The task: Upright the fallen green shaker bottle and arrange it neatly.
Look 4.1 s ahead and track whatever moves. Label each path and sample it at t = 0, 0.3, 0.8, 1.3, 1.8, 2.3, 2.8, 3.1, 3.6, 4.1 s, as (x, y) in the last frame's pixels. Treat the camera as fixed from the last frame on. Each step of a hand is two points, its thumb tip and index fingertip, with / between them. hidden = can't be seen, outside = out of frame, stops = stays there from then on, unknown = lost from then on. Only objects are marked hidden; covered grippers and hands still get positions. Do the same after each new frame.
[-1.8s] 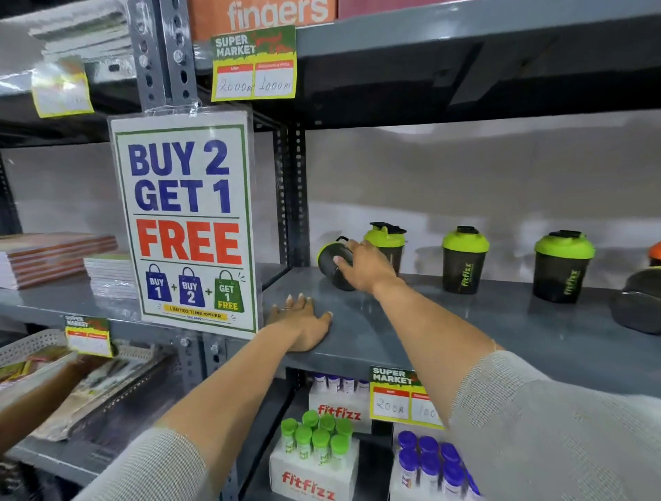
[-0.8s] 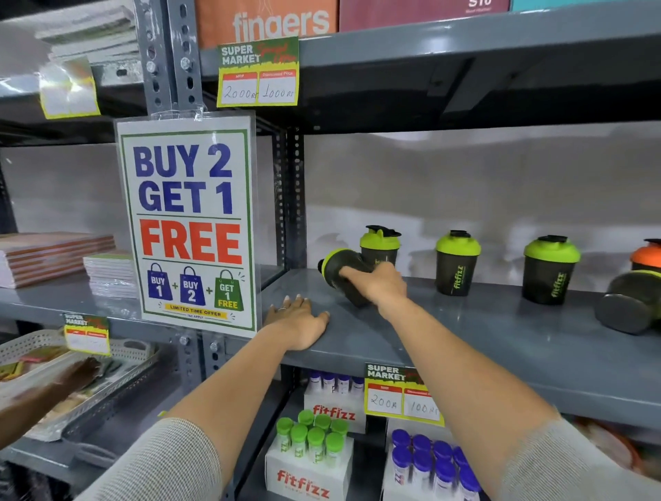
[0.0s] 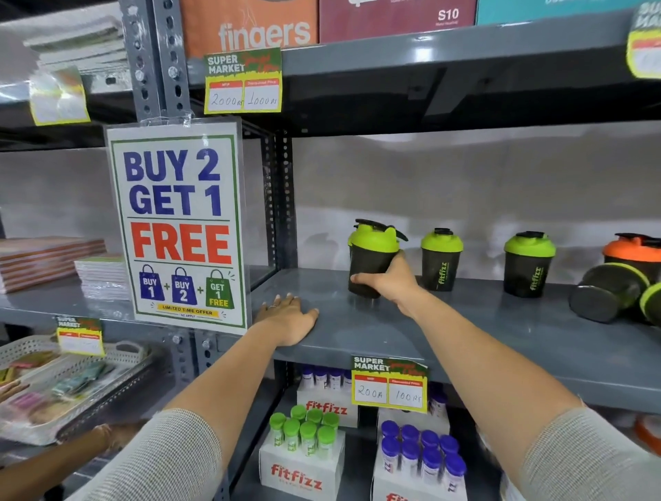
black shaker bottle with green lid: (371, 259) (365, 270) (363, 272) (362, 274) (360, 260) (364, 273) stops
left hand: (315, 310)/(297, 294) (315, 309)/(296, 294) (316, 308)/(298, 296) (323, 312)/(311, 299) (325, 311)/(311, 301) (325, 312)/(312, 301) (326, 312)/(312, 300) (325, 313)/(312, 302) (326, 312)/(312, 301) (330, 303)/(320, 303)
right hand: (349, 278)/(380, 259) (345, 292)/(374, 269) (363, 243)/(396, 230) (326, 260)/(364, 237) (360, 253)/(352, 228) (373, 264)/(350, 240) (377, 273)/(357, 230) (370, 272)/(370, 226) (358, 265)/(365, 233) (424, 267)/(431, 213)

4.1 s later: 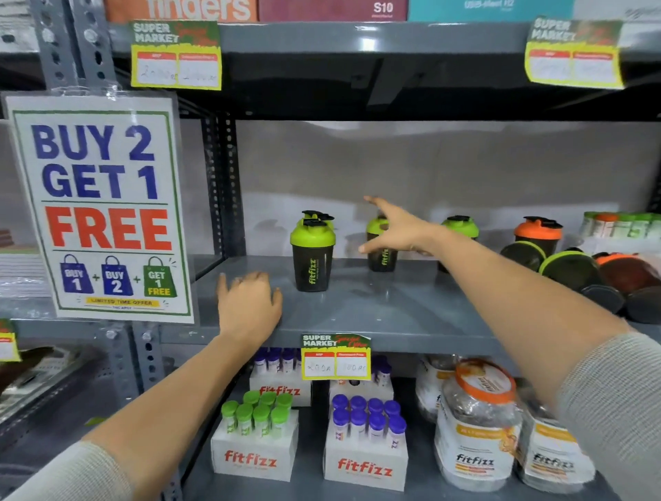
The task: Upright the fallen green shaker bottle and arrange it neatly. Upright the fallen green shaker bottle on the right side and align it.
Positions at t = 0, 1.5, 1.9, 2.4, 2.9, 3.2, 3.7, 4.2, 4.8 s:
black shaker bottle with green lid: (578, 277) (571, 270) (504, 249) (414, 253) (406, 262) (405, 262) (403, 265) (404, 257) (393, 261)
left hand: (278, 286)/(269, 287) (432, 302)/(415, 296) (379, 301)/(363, 285) (368, 304)/(353, 308) (367, 304)/(351, 309) (367, 303)/(350, 305) (365, 303)/(345, 290) stops
right hand: (367, 248)/(373, 198) (546, 269)/(596, 251) (479, 254)/(527, 239) (394, 270)/(425, 239) (388, 279)/(417, 246) (397, 214)/(431, 215) (363, 245)/(420, 247) (388, 247)/(396, 223) (397, 253)/(379, 228)

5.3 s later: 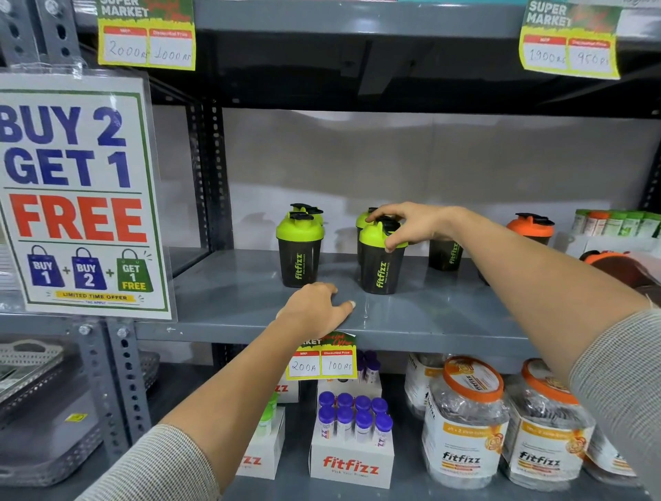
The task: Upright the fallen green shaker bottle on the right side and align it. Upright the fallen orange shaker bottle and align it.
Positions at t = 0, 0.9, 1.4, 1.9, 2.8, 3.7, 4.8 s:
black shaker bottle with green lid: (525, 258) (525, 258) (515, 264) (510, 263) (485, 254) (480, 257) (486, 259)
left hand: (352, 300)/(333, 287) (384, 297)/(384, 287) (462, 311)/(437, 294) (461, 312)/(436, 300) (448, 315)/(427, 307) (446, 314)/(429, 292) (447, 314)/(429, 293)
right hand: (385, 247)/(365, 223) (449, 192)/(459, 211) (502, 241)/(544, 247) (492, 248)/(537, 258) (459, 270)/(506, 239) (481, 261)/(475, 209) (464, 245)/(471, 217)

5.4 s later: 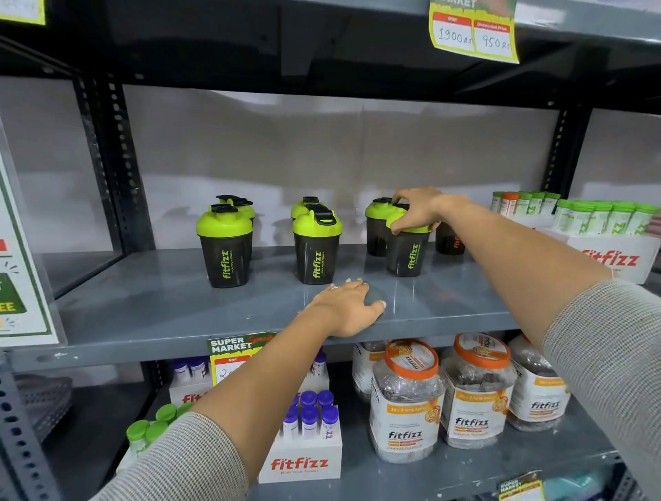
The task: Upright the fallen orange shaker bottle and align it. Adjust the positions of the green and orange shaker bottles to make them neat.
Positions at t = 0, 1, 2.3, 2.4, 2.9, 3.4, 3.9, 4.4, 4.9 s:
dark shaker bottle with orange lid: (517, 248) (517, 248) (541, 231) (534, 226) (513, 241) (503, 242) (501, 244) (508, 232) (506, 234)
left hand: (382, 301)/(365, 280) (379, 298)/(364, 275) (465, 292)/(440, 284) stops
right hand: (392, 231)/(393, 204) (410, 196)/(429, 170) (484, 230)/(511, 196) (481, 228)/(510, 193) (478, 246)/(505, 213) (494, 187)/(509, 186) (468, 241)/(484, 211) (510, 232)/(478, 197) (520, 216)/(487, 210)

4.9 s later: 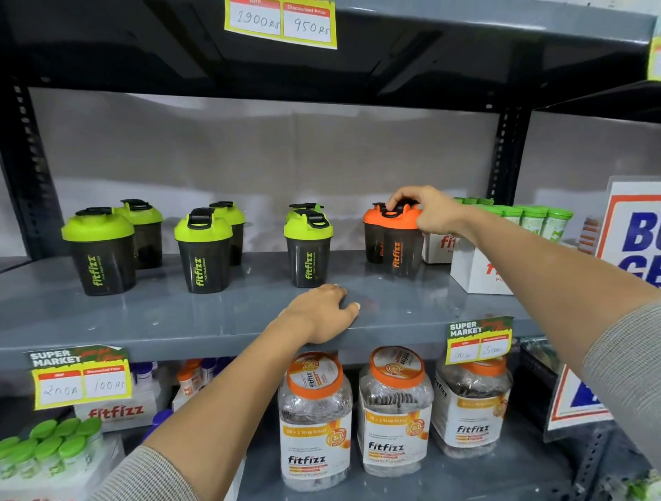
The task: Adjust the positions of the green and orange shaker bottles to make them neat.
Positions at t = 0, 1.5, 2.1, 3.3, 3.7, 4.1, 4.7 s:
dark shaker bottle with orange lid: (403, 241) (402, 246) (403, 247) (409, 251) stops
left hand: (357, 303)/(344, 289) (356, 302)/(342, 288) (358, 304)/(345, 293) (337, 284)/(297, 268) stops
right hand: (426, 222)/(391, 215) (386, 236)/(397, 208) (383, 244)/(430, 208) (391, 276)/(413, 264) (395, 280)/(411, 270) stops

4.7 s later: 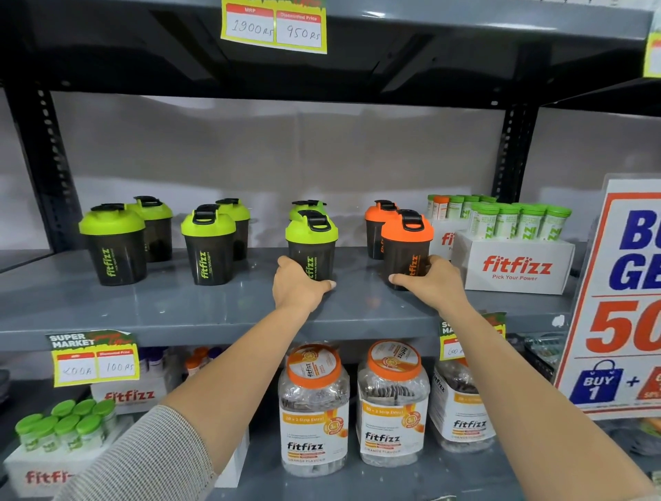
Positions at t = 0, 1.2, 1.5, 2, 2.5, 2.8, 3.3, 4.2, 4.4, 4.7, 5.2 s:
black shaker bottle with green lid: (115, 246) (115, 246) (115, 246) (115, 243) (99, 249) (95, 249) stops
left hand: (334, 281)/(295, 266) (127, 280)/(58, 248) (122, 273)/(70, 253) (141, 264)/(110, 250) (124, 275)/(97, 259) (120, 276)/(90, 264) (116, 277)/(91, 264) (117, 276)/(88, 265) (116, 277)/(88, 265) (116, 278)/(87, 267) (117, 278)/(69, 255)
right hand: (390, 273)/(410, 265) (198, 285)/(233, 248) (158, 260)/(223, 247) (186, 267)/(231, 255) (180, 275)/(227, 260) (179, 276)/(224, 264) (178, 276)/(222, 265) (175, 281)/(225, 264) (177, 286)/(226, 265) (179, 285)/(225, 266) (174, 289)/(227, 263)

